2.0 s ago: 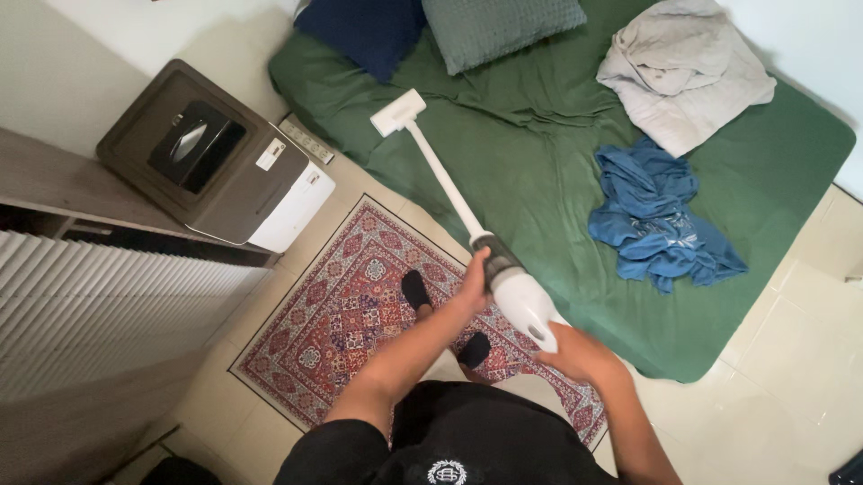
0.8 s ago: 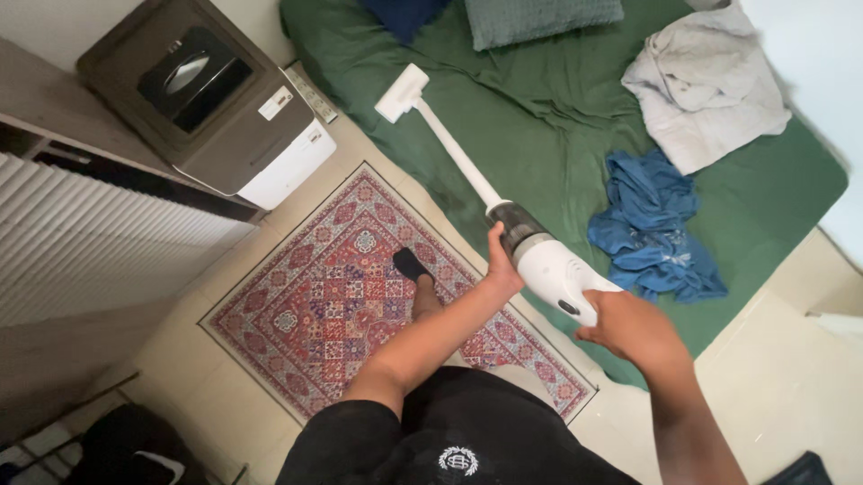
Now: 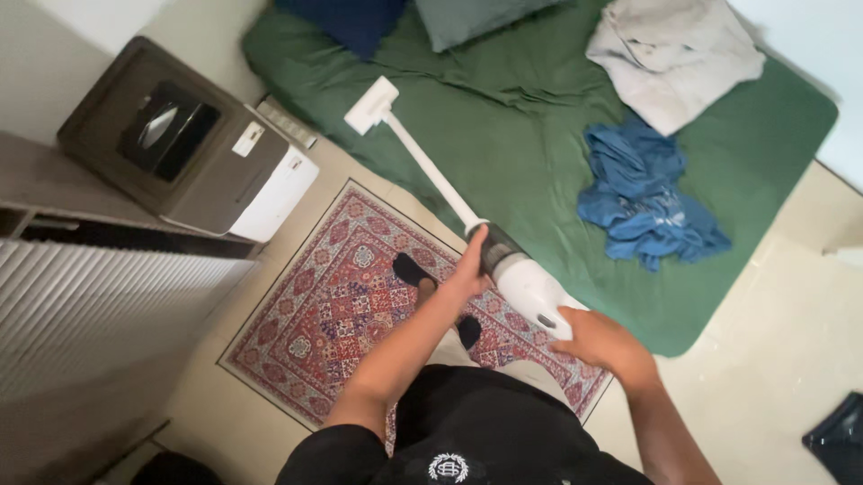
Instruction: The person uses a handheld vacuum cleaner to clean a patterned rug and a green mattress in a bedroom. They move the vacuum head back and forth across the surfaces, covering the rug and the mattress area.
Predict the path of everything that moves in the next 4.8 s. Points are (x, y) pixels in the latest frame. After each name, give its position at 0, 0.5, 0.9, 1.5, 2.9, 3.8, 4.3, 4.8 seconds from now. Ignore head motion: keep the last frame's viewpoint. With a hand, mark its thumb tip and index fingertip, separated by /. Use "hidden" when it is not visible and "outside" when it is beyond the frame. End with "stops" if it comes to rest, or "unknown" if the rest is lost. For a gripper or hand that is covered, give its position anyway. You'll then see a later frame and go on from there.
white handheld stick vacuum cleaner: (494, 245) (564, 332) (540, 307) (472, 239) (442, 287) (431, 312) (427, 365) (461, 325)
left hand: (483, 226)/(502, 237) (564, 310)/(578, 326) (540, 284)/(551, 301) (474, 219)/(482, 234) (462, 272)/(463, 287) (446, 295)/(449, 318) (445, 347)/(444, 368) (473, 308)/(476, 330)
right hand: (550, 347)/(558, 319) (645, 477)/(650, 444) (592, 431)/(601, 414) (480, 337)/(491, 332) (384, 372)/(400, 383) (373, 413)/(389, 420) outside (433, 448)/(445, 452)

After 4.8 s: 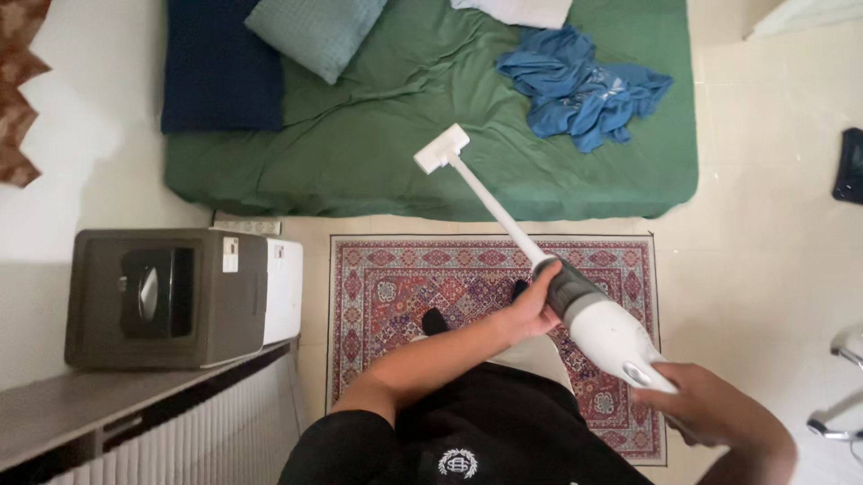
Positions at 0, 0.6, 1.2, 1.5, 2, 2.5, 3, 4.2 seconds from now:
white handheld stick vacuum cleaner: (564, 283) (501, 192) (561, 206) (605, 251) (659, 301) (696, 302) (626, 235) (743, 276)
left hand: (558, 264)/(569, 282) (487, 174)/(503, 181) (543, 190)/(553, 197) (588, 234)/(593, 238) (639, 280)/(634, 282) (675, 278)/(674, 287) (600, 218)/(607, 218) (716, 257)/(727, 264)
right hand: (629, 394)/(636, 392) (550, 257)/(562, 256) (631, 266)/(632, 260) (689, 326)/(685, 319) (770, 395)/(765, 381) (830, 400)/(828, 388) (735, 305)/(732, 294) outside

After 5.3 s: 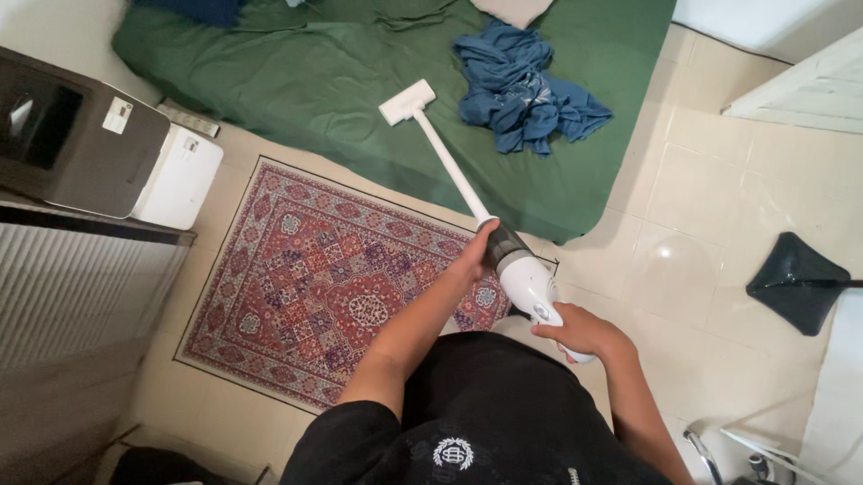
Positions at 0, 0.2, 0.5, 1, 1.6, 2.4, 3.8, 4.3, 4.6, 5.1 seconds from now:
white handheld stick vacuum cleaner: (502, 242) (518, 245) (565, 265) (606, 282) (517, 225) (585, 298) (557, 270) (554, 305) (581, 361) (544, 323)
left hand: (496, 219)/(509, 230) (509, 221)/(524, 233) (552, 240)/(568, 255) (590, 263)/(601, 271) (494, 210)/(514, 211) (572, 274)/(584, 286) (557, 243)/(563, 260) (550, 279)/(559, 295) (584, 337)/(581, 354) (550, 298)/(550, 306)
right hand: (533, 331)/(546, 329) (558, 331)/(569, 332) (636, 350)/(638, 350) (707, 374)/(712, 368) (588, 292)/(600, 289) (660, 396)/(666, 396) (584, 357)/(589, 371) (580, 407)/(581, 416) outside (553, 421)/(550, 436)

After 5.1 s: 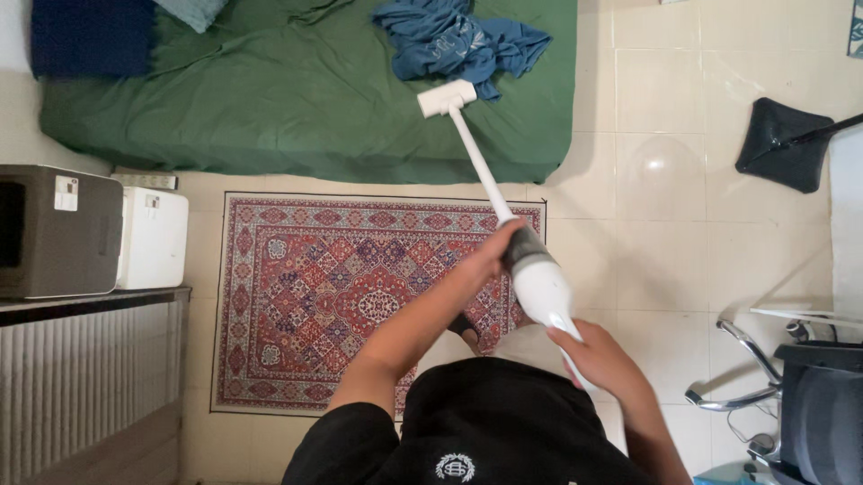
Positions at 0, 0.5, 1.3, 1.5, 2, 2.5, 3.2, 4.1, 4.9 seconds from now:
white handheld stick vacuum cleaner: (522, 244) (501, 228) (560, 333) (542, 312) (525, 211) (539, 248) (547, 310) (573, 204) (594, 247)
left hand: (523, 219)/(528, 228) (503, 200)/(513, 214) (567, 304)/(566, 309) (554, 289)/(549, 297) (538, 188)/(537, 204) (554, 226)/(543, 246) (560, 289)/(558, 307) (576, 185)/(578, 202) (594, 225)/(594, 239)
right hand: (551, 329)/(554, 344) (522, 308)/(527, 323) (575, 445)/(572, 459) (543, 414)/(542, 426) (500, 280)/(506, 300) (519, 328)/(514, 339) (529, 412)/(519, 436) (565, 274)/(558, 295) (604, 332)/(596, 349)

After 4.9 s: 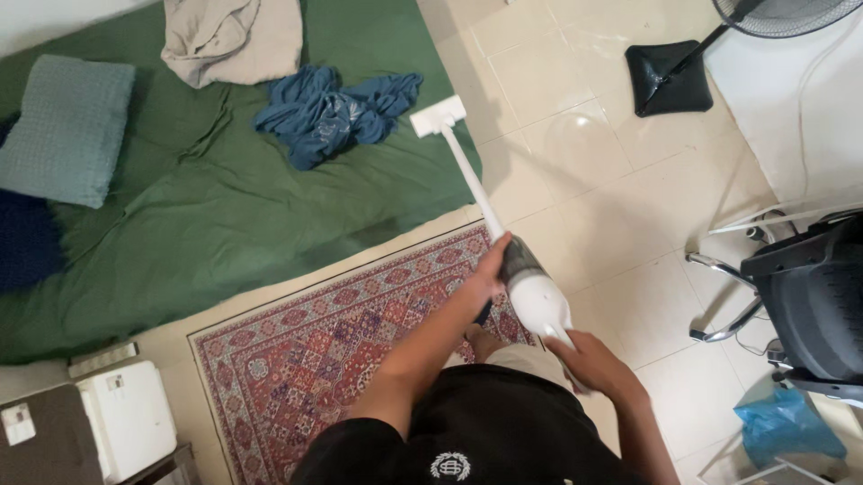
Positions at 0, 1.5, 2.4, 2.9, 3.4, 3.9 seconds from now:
white handheld stick vacuum cleaner: (514, 257) (581, 314) (545, 206) (536, 220) (547, 273) (555, 276)
left hand: (509, 234)/(517, 244) (575, 287)/(580, 297) (534, 190)/(542, 196) (521, 202)/(532, 209) (528, 254)/(537, 256) (535, 254)/(541, 257)
right hand: (549, 337)/(553, 352) (669, 432)/(670, 418) (607, 266)/(619, 281) (591, 283)/(603, 297) (623, 354)/(633, 353) (652, 349)/(642, 335)

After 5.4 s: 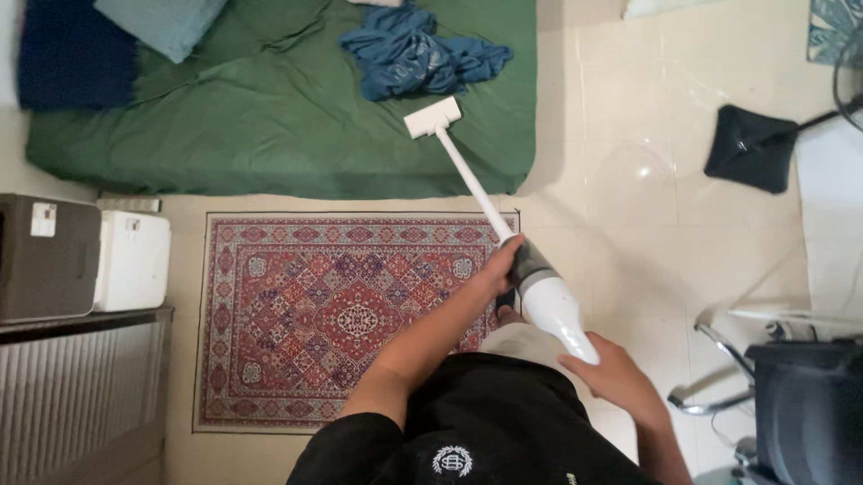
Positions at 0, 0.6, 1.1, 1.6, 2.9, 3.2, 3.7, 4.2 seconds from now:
white handheld stick vacuum cleaner: (525, 259) (570, 343) (551, 282) (556, 219) (587, 78) (591, 69) (593, 68) (594, 23)
left hand: (522, 234)/(526, 243) (575, 313)/(573, 323) (556, 260)/(557, 273) (558, 197)/(563, 212) (584, 65)/(589, 82) (587, 58)/(592, 78) (589, 62)/(593, 82) (590, 18)/(594, 43)
right hand: (562, 358)/(568, 348) (581, 463)/(589, 469) (546, 378)/(555, 382) (559, 297)/(563, 308) (609, 128)/(615, 150) (613, 114)/(619, 134) (615, 113)/(621, 132) (617, 59)/(627, 85)

